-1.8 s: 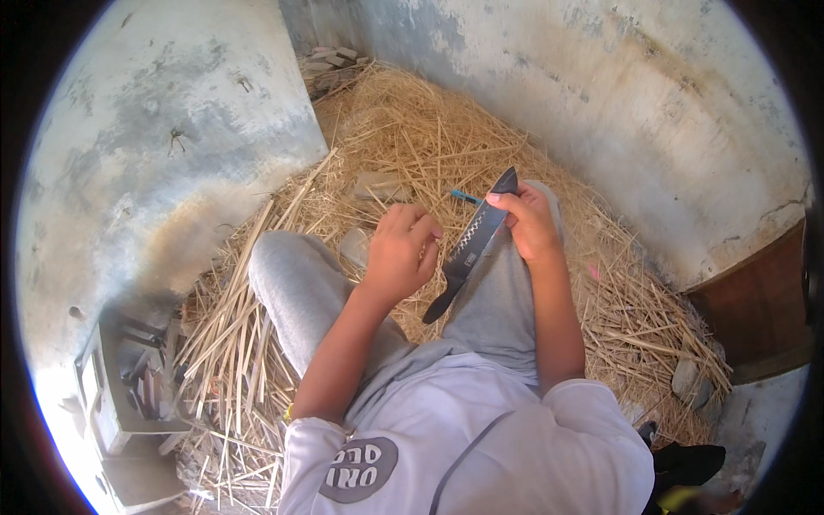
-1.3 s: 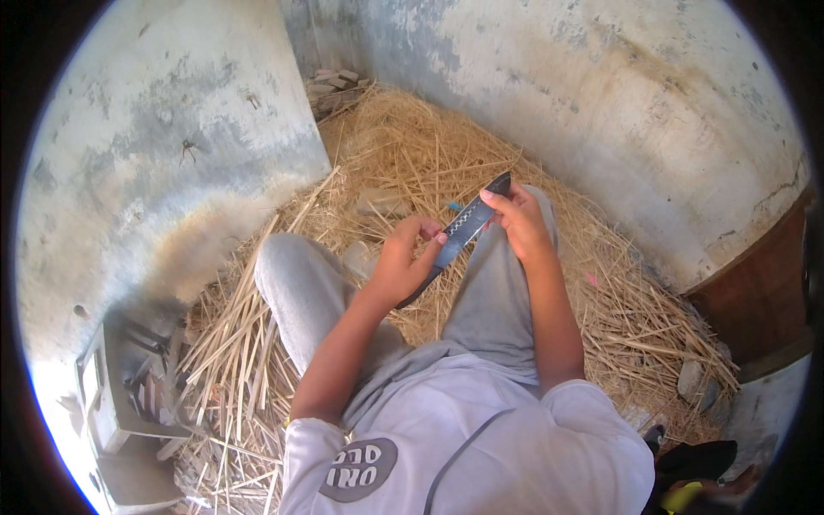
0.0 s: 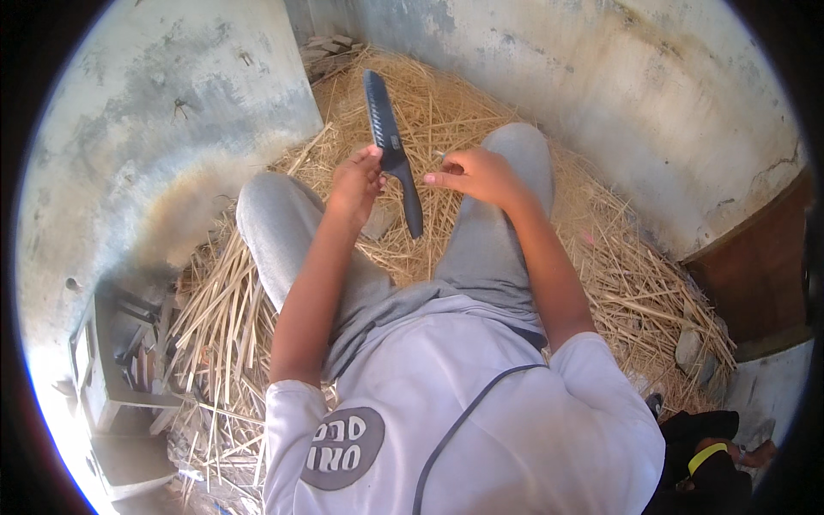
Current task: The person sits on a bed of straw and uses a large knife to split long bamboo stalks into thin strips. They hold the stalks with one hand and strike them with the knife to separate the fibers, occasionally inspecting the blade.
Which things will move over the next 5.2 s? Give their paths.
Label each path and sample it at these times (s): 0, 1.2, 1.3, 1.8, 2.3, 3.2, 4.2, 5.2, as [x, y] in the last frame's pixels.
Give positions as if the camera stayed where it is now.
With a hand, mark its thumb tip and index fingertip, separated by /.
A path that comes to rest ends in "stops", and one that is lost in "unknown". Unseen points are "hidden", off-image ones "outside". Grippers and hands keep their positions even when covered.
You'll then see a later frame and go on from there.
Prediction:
large black kitchen knife: [391, 149] [405, 141] [403, 145] [399, 157] [396, 113] [395, 106] [391, 103] [385, 117]
left hand: [376, 151]/[382, 149] [396, 140]/[398, 148] [389, 142]/[392, 149] [343, 131]/[347, 139] [332, 92]/[335, 101] [371, 82]/[367, 91] [358, 78]/[369, 81] [363, 92]/[370, 90]
right hand: [430, 181]/[455, 180] [432, 181]/[435, 186] [432, 179]/[436, 184] [434, 178]/[434, 185] [427, 131]/[437, 137] [409, 118]/[421, 120] [408, 132]/[424, 136] [410, 144]/[426, 144]

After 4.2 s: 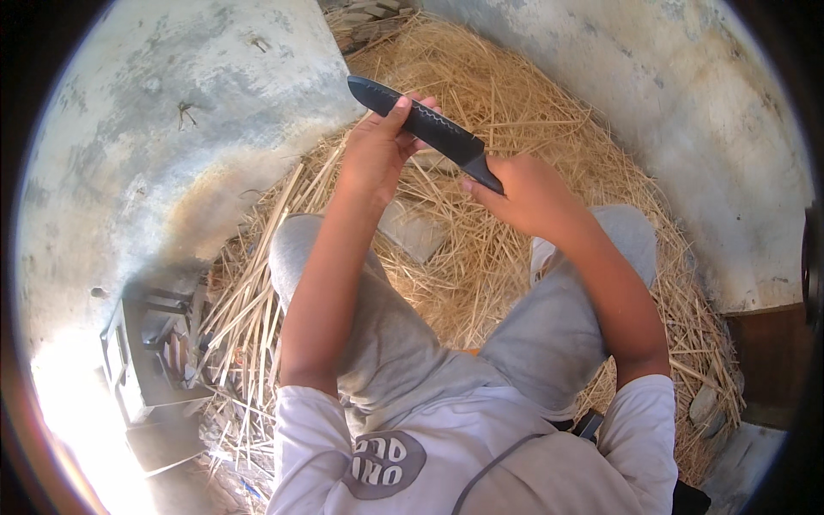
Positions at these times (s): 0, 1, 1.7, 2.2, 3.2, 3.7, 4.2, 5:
large black kitchen knife: [451, 140] [441, 157] [442, 168] stops
left hand: [404, 99]/[420, 99] [410, 121]/[422, 110] [406, 138]/[430, 108] [406, 141]/[428, 114] [411, 141]/[432, 117] [413, 142]/[434, 119] stops
right hand: [472, 189]/[492, 190] [473, 202]/[493, 198] [478, 206]/[491, 198] [480, 208]/[491, 200] [487, 210]/[497, 201] stops

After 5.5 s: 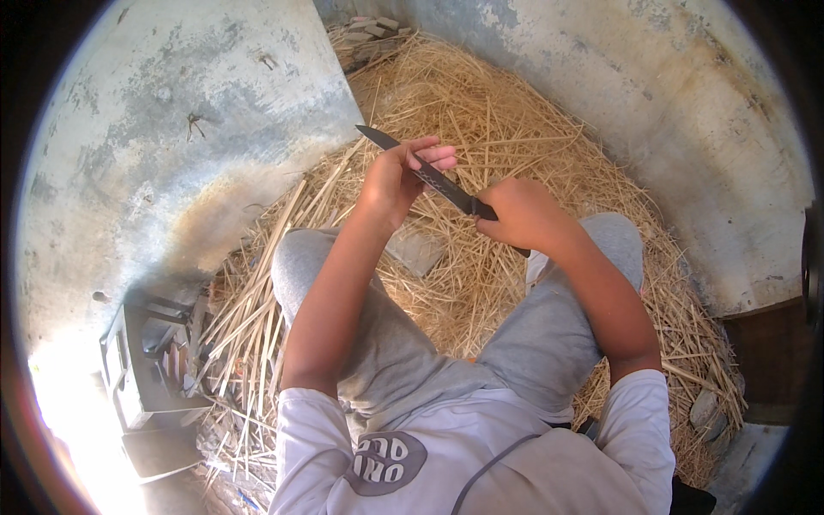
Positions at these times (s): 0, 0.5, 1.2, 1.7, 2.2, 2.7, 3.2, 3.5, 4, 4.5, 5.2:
large black kitchen knife: [445, 187] [445, 187] [445, 188] [539, 111] [629, 138] [629, 147] [615, 148] [604, 139] [590, 140] [625, 137] [519, 79]
long flat bamboo strip: hidden hidden hidden hidden [487, 184] [487, 191] [494, 182] [495, 182] [495, 185] [478, 167] [420, 85]
left hand: [417, 162]/[436, 140] [419, 163]/[437, 141] [419, 163]/[439, 142] [464, 162]/[464, 150] [463, 198]/[467, 203] [472, 175]/[473, 178] [491, 177]/[490, 182] [482, 170]/[482, 173] [483, 173]/[485, 176] [473, 156]/[481, 162] [446, 100]/[452, 110]
right hand: [487, 224]/[494, 215] [487, 225]/[493, 215] [486, 225]/[495, 216] [557, 153]/[563, 155] [631, 161]/[627, 170] [633, 170]/[630, 178] [618, 175]/[611, 175] [606, 165]/[602, 165] [595, 169]/[596, 172] [626, 161]/[619, 163] [509, 111]/[510, 123]

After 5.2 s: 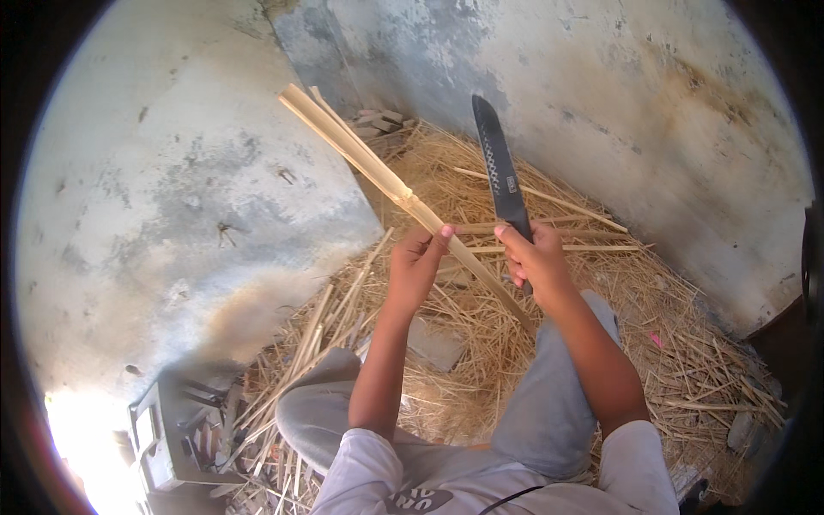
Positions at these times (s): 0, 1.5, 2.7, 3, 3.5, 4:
large black kitchen knife: [507, 196] [402, 261] [391, 273] [407, 285] [436, 344] [409, 378]
long flat bamboo strip: [422, 214] [410, 302] [350, 343] [337, 375] [362, 454] [400, 466]
left hand: [447, 228]/[454, 232] [496, 109]/outside [221, 224]/[274, 213] [188, 281]/[244, 265] [167, 422]/[233, 391] [223, 448]/[287, 408]
right hand: [501, 230]/[505, 239] [424, 316]/[438, 319] [411, 313]/[418, 315] [431, 325]/[436, 333] [450, 412]/[457, 407] [436, 432]/[451, 427]

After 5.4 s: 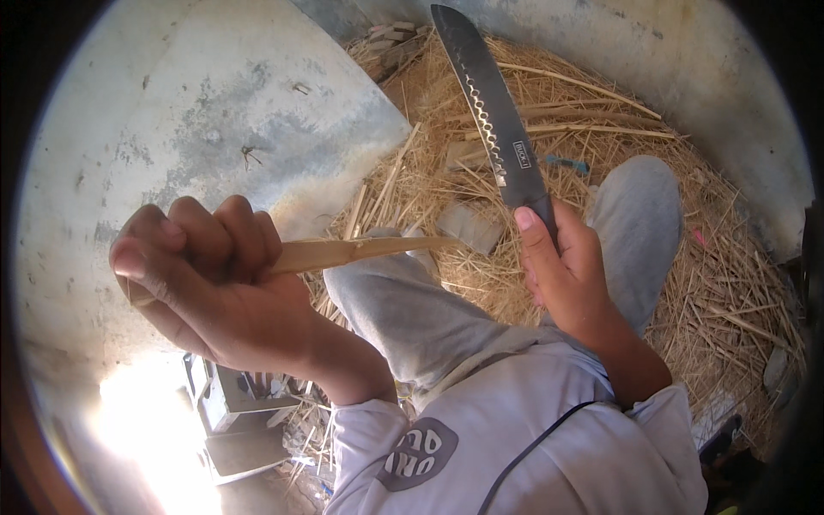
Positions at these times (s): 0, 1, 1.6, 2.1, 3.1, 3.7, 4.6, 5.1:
large black kitchen knife: [512, 161] [499, 165] [416, 236] [411, 245] [433, 247] [473, 252] [433, 243] [473, 232]
long flat bamboo strip: [337, 252] [346, 257] [360, 237] [345, 259] [331, 250] [329, 219] [329, 207] [331, 205]
left hand: [108, 261]/[176, 248] [124, 292]/[189, 285] [147, 237]/[226, 228] [144, 277]/[213, 258] [139, 272]/[163, 200] [129, 238]/[158, 200] [144, 207]/[164, 194] [142, 212]/[158, 206]
right hand: [520, 217]/[518, 232] [504, 230]/[507, 242] [459, 298]/[476, 297] [460, 301]/[477, 303] [441, 272]/[453, 271] [486, 275]/[491, 281] [441, 244]/[453, 248] [468, 244]/[472, 250]

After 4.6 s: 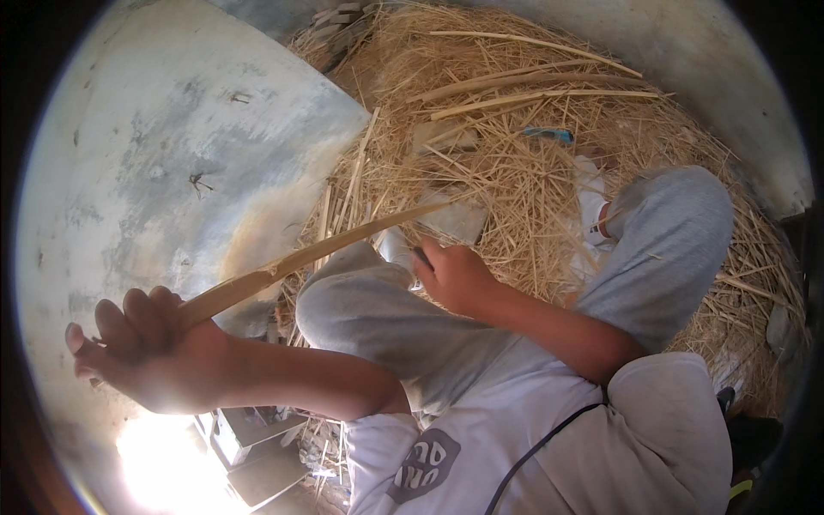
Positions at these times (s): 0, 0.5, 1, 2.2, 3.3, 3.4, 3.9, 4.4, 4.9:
large black kitchen knife: [416, 250] [457, 224] [483, 235] [400, 270] [441, 276] [519, 231] [472, 228] [472, 248] [499, 277]
long flat bamboo strip: [281, 268] [284, 258] [286, 276] [267, 400] [354, 415] [343, 396] [383, 322] [406, 300] [418, 269]
left hand: [75, 346]/[87, 324] [78, 347]/[89, 333] [110, 324]/[99, 326] [115, 453]/[133, 382] [131, 463]/[181, 390] [128, 443]/[179, 390] [182, 347]/[235, 307] [177, 350]/[148, 242] [216, 328]/[186, 304]
right hand: [425, 251]/[439, 252] [453, 239]/[459, 243] [481, 245]/[486, 250] [431, 317]/[435, 333] [478, 367]/[497, 352] [500, 363]/[516, 348] [496, 340]/[513, 334] [475, 324]/[497, 312] [492, 319]/[506, 297]

